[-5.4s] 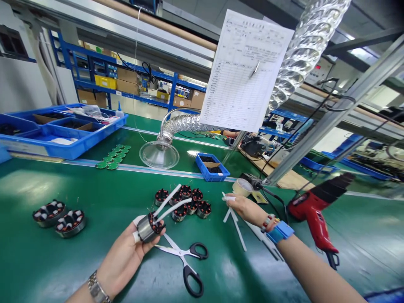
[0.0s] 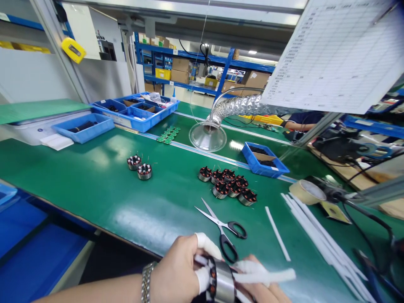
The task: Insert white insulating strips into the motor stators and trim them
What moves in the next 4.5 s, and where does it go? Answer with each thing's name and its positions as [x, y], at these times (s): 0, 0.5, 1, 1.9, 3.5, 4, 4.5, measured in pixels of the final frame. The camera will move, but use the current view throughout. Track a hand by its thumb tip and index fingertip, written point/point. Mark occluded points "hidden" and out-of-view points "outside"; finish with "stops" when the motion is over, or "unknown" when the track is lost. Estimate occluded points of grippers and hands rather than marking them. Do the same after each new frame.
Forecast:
motor stator with copper windings: [218, 282] [216, 282] [199, 239] [213, 251] [202, 261] [190, 234] [182, 216]
white insulating strip: [277, 233] [277, 233] [277, 233] [259, 248] [247, 264] hidden hidden
white insulating strip: hidden hidden hidden hidden hidden [310, 222] [299, 233]
left hand: [211, 277]/[221, 262] [211, 280]/[220, 267] [203, 241]/[204, 225] [211, 250]/[215, 227] [207, 261]/[210, 242] unknown

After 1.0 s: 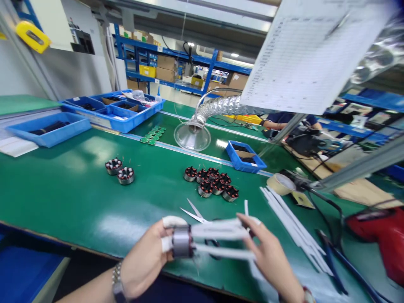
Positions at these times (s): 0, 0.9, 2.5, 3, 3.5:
motor stator with copper windings: [182, 242] [196, 252] [185, 264] [174, 237] [167, 219]
white insulating strip: [246, 210] [238, 244] [228, 260] hidden hidden
white insulating strip: hidden hidden hidden [283, 211] [275, 223]
left hand: [186, 244]/[188, 227] [194, 252]/[198, 228] [190, 263]/[194, 243] unknown
right hand: [239, 233]/[234, 223] [224, 252]/[219, 266] [216, 258]/[206, 237] [279, 220]/[282, 216] [277, 229]/[278, 235]

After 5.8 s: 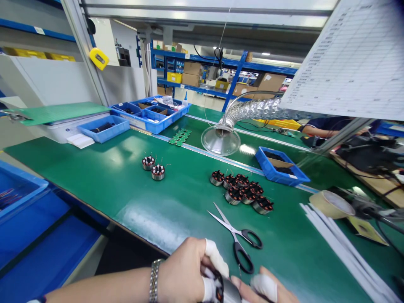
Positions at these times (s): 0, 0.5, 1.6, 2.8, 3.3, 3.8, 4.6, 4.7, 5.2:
motor stator with copper windings: [226, 290] [210, 268] [216, 270] [231, 284] [232, 285] [215, 268] [204, 215] [207, 215] [208, 217]
black-handled scissors: [234, 231] [234, 231] [234, 231] [234, 231] [234, 231] [234, 231] [268, 246] [268, 243] [247, 251]
white insulating strip: hidden [264, 265] [256, 252] hidden hidden hidden hidden hidden hidden
bunch of white strip offcuts: hidden hidden hidden hidden hidden hidden [218, 192] [222, 199] [205, 207]
left hand: outside/[223, 273] [224, 274]/[221, 251] [229, 286]/[228, 258] outside/[236, 267] [231, 300]/[236, 268] [213, 267]/[221, 246] [202, 209]/[206, 203] [209, 219]/[212, 203] [209, 227]/[207, 195]

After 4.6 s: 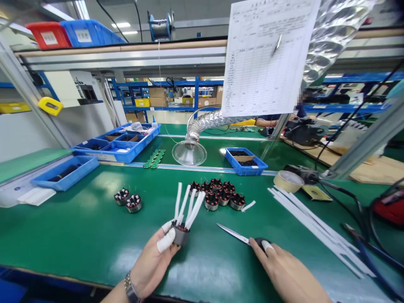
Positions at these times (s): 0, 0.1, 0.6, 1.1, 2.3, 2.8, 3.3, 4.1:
motor stator with copper windings: [180, 234] [183, 233] [186, 234] [190, 235] [189, 236] [187, 236] stops
black-handled scissors: [248, 241] [248, 238] [232, 255] [220, 249] [218, 242] [213, 242] [213, 246] [224, 248]
bunch of white strip offcuts: [189, 206] [194, 211] [181, 225] [182, 222] [183, 220] [183, 219] [183, 216] [178, 219]
left hand: [176, 229]/[181, 220] [185, 237]/[187, 218] [188, 245]/[182, 212] [194, 230]/[194, 230] [194, 221]/[193, 217] [193, 220]/[194, 218] [194, 213]/[191, 210] [188, 220]/[185, 217]
right hand: [277, 257]/[250, 239] [277, 253]/[252, 238] [255, 275]/[238, 250] [238, 264]/[225, 247] [231, 249]/[220, 242] [226, 247]/[215, 239] [229, 257]/[219, 247] [242, 262]/[229, 247]

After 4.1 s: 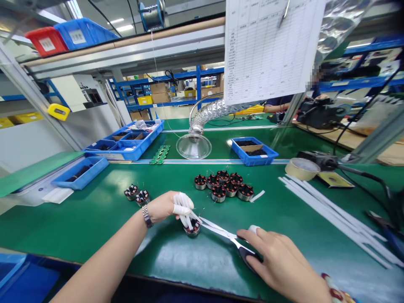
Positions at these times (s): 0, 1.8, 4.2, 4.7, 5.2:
motor stator with copper windings: [192, 226] [192, 225] [151, 196] stops
black-handled scissors: [233, 238] [233, 248] [299, 233] stops
bunch of white strip offcuts: [185, 212] [236, 215] stops
left hand: [194, 212]/[191, 210] [194, 237]/[190, 207] [234, 288]/[241, 291] [161, 211]/[168, 202] [202, 180]/[200, 175]
right hand: [252, 252]/[238, 238] [255, 265]/[239, 247] unknown

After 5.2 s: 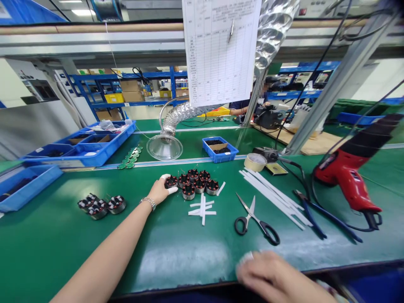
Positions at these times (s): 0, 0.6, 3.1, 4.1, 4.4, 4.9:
motor stator with copper windings: [171, 183] [150, 240] [186, 273] [181, 280] [140, 229] [146, 231]
white insulating strip: hidden hidden [174, 257] [161, 220] [157, 210] [163, 211]
left hand: [173, 181]/[172, 176] [152, 236]/[154, 224] [184, 269]/[181, 255] [179, 273]/[178, 257] [144, 229]/[144, 220] [150, 232]/[149, 220]
right hand: [244, 279]/[247, 289] [206, 210]/[202, 211] [206, 259]/[198, 268] [204, 261]/[190, 251] [197, 244]/[187, 231] [205, 218]/[201, 215]

